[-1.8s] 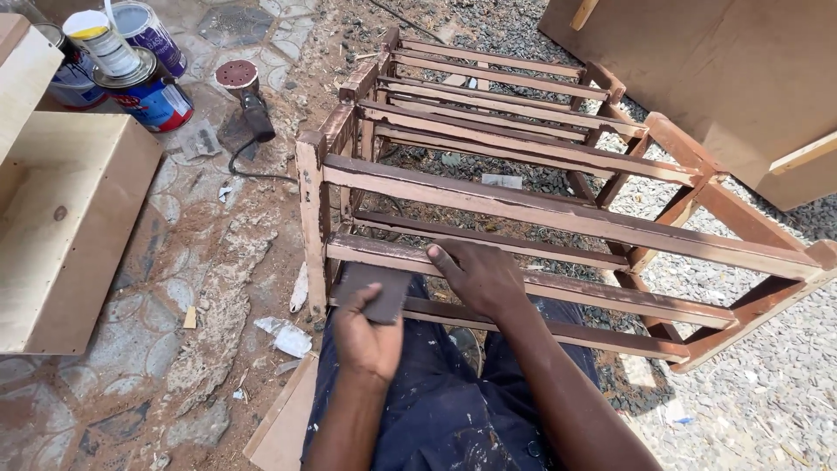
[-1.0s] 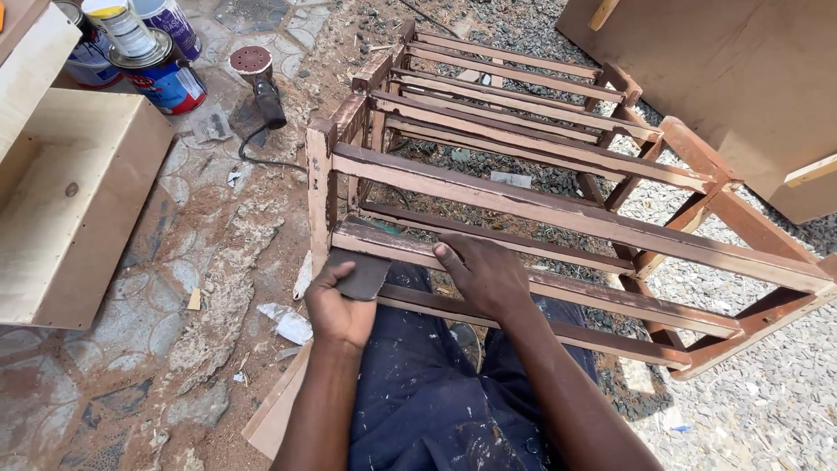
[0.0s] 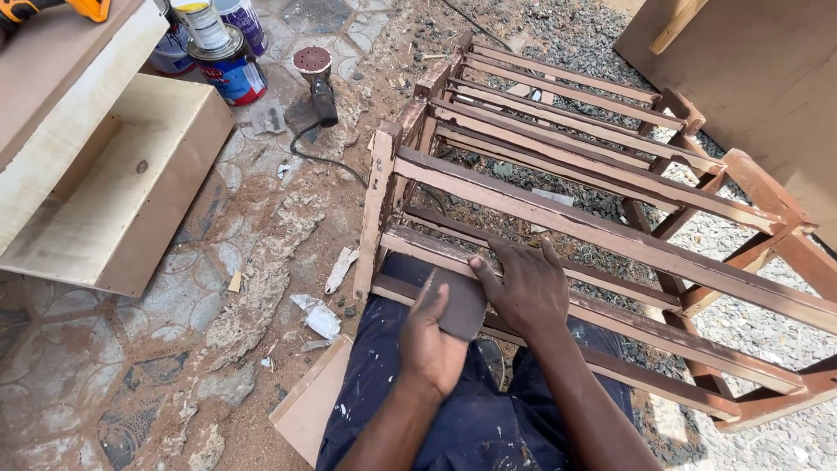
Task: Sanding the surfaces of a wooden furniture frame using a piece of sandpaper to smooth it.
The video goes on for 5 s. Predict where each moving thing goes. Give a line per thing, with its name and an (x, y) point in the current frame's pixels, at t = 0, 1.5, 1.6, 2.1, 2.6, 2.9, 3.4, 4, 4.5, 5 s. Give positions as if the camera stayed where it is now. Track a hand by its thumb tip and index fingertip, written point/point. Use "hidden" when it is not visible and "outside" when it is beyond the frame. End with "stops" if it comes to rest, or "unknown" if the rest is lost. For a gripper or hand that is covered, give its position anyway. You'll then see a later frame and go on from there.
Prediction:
dark folded sandpaper: (455, 302) (423, 284) (401, 274) (432, 288) (417, 280) (430, 292) (445, 291) (464, 308) (413, 281) (414, 285)
brown slatted wooden frame: (565, 229) (558, 226) (558, 227) (556, 228) (557, 225) (554, 226) stops
left hand: (441, 291)/(449, 273) (413, 289)/(413, 256) (387, 279)/(390, 249) (431, 294)/(421, 258) (413, 283)/(397, 251) (429, 299)/(411, 259) (444, 304)/(420, 270) (464, 325)/(441, 279) (408, 291)/(387, 248) (405, 290)/(385, 253)
right hand: (474, 259)/(495, 241) (481, 255)/(494, 229) (482, 256)/(496, 228) (479, 254)/(501, 220) (483, 256)/(506, 221) (476, 262)/(497, 226) (472, 265)/(491, 227) (473, 270)/(496, 223) (473, 268)/(487, 234) (473, 264)/(488, 237)

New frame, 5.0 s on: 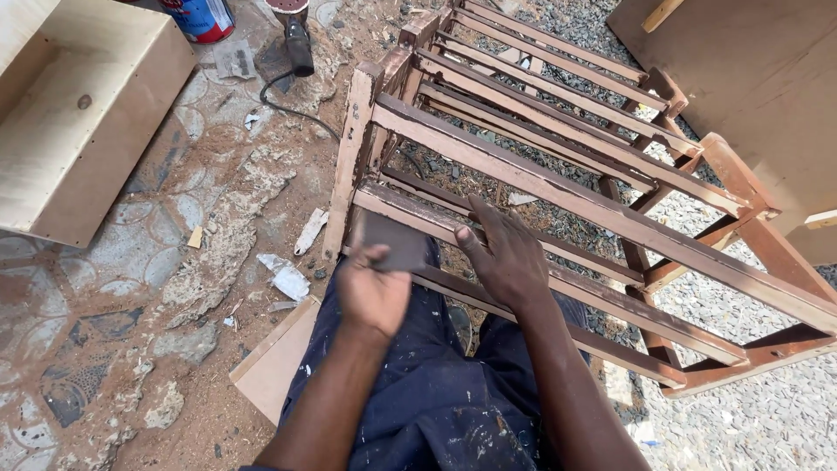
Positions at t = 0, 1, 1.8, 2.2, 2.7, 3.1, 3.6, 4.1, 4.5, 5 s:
dark folded sandpaper: (394, 246) (441, 295) (469, 270) (483, 271) (476, 271) (480, 274) (483, 277) (479, 274) (482, 276) (470, 280)
left hand: (384, 251)/(363, 211) (432, 272)/(438, 251) (391, 225)/(388, 218) (417, 228)/(411, 219) (375, 233)/(365, 199) (415, 250)/(416, 223) (381, 226)/(389, 212) (408, 204)/(424, 211) (419, 226)/(426, 231) (466, 296)/(470, 287)
right hand: (457, 226)/(474, 199) (465, 317)/(445, 262) (483, 286)/(477, 271) (498, 284)/(490, 273) (493, 283)/(485, 271) (496, 283)/(487, 280) (497, 285)/(488, 279) (498, 286)/(491, 277) (498, 285)/(489, 279) (490, 285)/(479, 274)

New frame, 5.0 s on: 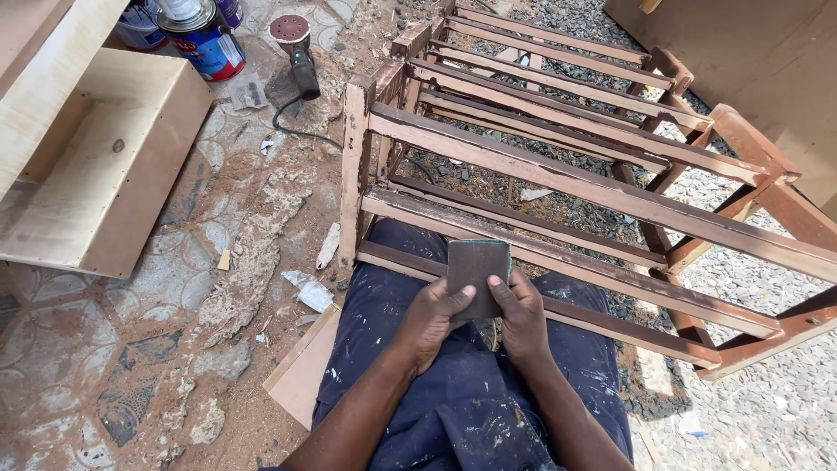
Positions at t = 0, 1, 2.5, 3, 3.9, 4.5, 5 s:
dark folded sandpaper: (479, 276) (429, 226) (407, 240) (421, 254) (476, 266) (431, 255) (437, 254)
left hand: (475, 291)/(479, 283) (429, 258)/(416, 228) (394, 251)/(390, 215) (406, 244)/(402, 240) (470, 254)/(462, 245) (424, 247)/(412, 239) (432, 239)/(419, 237)
right hand: (499, 280)/(487, 270) (518, 245)/(514, 226) (492, 263)/(505, 219) (487, 267)/(505, 220) (554, 229)/(553, 243) (551, 233)/(542, 238) (531, 246)/(553, 248)

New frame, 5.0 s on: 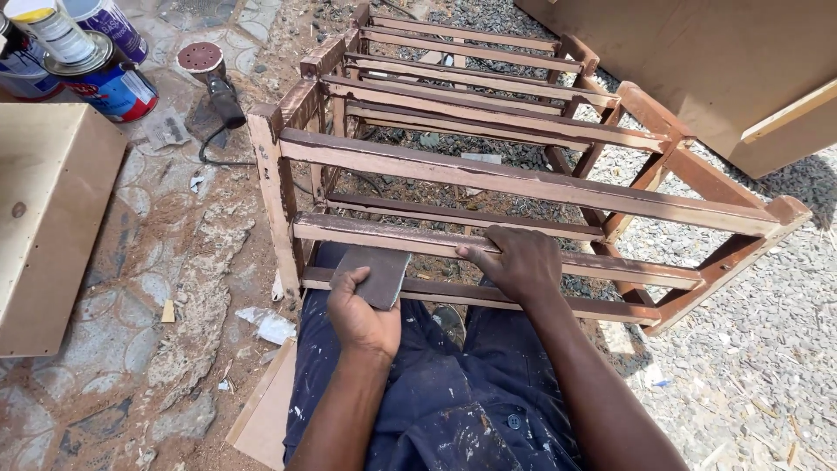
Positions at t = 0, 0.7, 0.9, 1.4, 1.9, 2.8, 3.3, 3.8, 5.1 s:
dark folded sandpaper: (374, 276) (374, 286) (376, 286) (383, 285) (409, 277) (445, 292) (413, 285) (383, 277) (355, 266)
brown slatted wooden frame: (477, 182) (470, 177) (470, 175) (480, 179) (479, 193) (488, 197) stops
left hand: (365, 263)/(353, 262) (375, 279)/(368, 264) (370, 281)/(367, 260) (375, 281)/(371, 260) (406, 287)/(401, 260) (442, 293)/(435, 268) (407, 288)/(393, 257) (380, 283)/(368, 255) (343, 275)/(342, 238)
right hand: (468, 251)/(492, 247) (490, 221)/(502, 255) (490, 218)/(507, 252) (495, 224)/(502, 259) (490, 229)/(500, 264) (489, 229)/(498, 263) (490, 227)/(502, 259) (491, 224)/(498, 258) (492, 232)/(497, 261)

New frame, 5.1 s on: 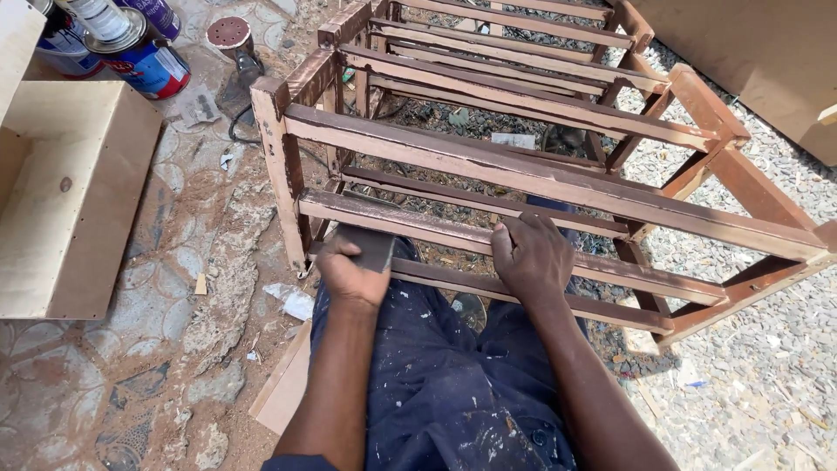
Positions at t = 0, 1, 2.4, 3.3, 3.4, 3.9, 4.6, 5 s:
dark folded sandpaper: (365, 246) (458, 281) (430, 266) (477, 301) (483, 305) (505, 293) (513, 301) (478, 292)
left hand: (353, 255)/(353, 218) (460, 298)/(448, 250) (433, 280)/(414, 235) (457, 308)/(469, 281) (439, 286)/(451, 261) (426, 258)/(439, 229) (326, 246)/(329, 218) (346, 246)/(370, 227)
right hand: (504, 218)/(508, 249) (495, 220)/(502, 244) (507, 223)/(525, 194) (508, 298)/(493, 286) (508, 301)/(498, 286) (528, 289)/(529, 273) (538, 288)/(532, 275) (494, 286)/(489, 265)

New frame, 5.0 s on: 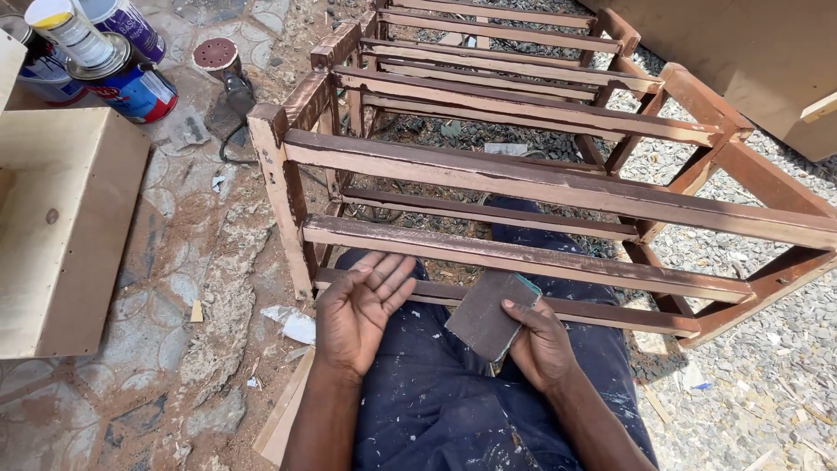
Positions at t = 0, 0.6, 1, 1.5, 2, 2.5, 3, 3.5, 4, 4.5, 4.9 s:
dark folded sandpaper: (493, 314) (386, 280) (384, 288) (398, 289) (383, 283) (362, 285) (370, 284) (423, 285) (467, 289) (413, 281) (394, 271)
brown slatted wooden frame: (515, 191) (505, 187) (504, 190) (502, 184) stops
left hand: (359, 276)/(381, 253) (411, 229)/(379, 201) (425, 238)/(397, 193) (413, 240)/(420, 225) (407, 244)/(414, 228) (401, 243)/(406, 230) (398, 246)/(399, 235) (401, 245)/(400, 237) (402, 247)/(398, 238) (403, 242)/(401, 235) (407, 240)/(412, 210)
right hand: (510, 307)/(502, 286) (408, 282)/(403, 258) (411, 286)/(403, 266) (423, 288)/(414, 261) (407, 281)/(402, 254) (382, 276)/(378, 250) (401, 280)/(396, 256) (446, 294)/(450, 260) (494, 301)/(496, 270) (437, 282)/(452, 283) (407, 275)/(400, 254)

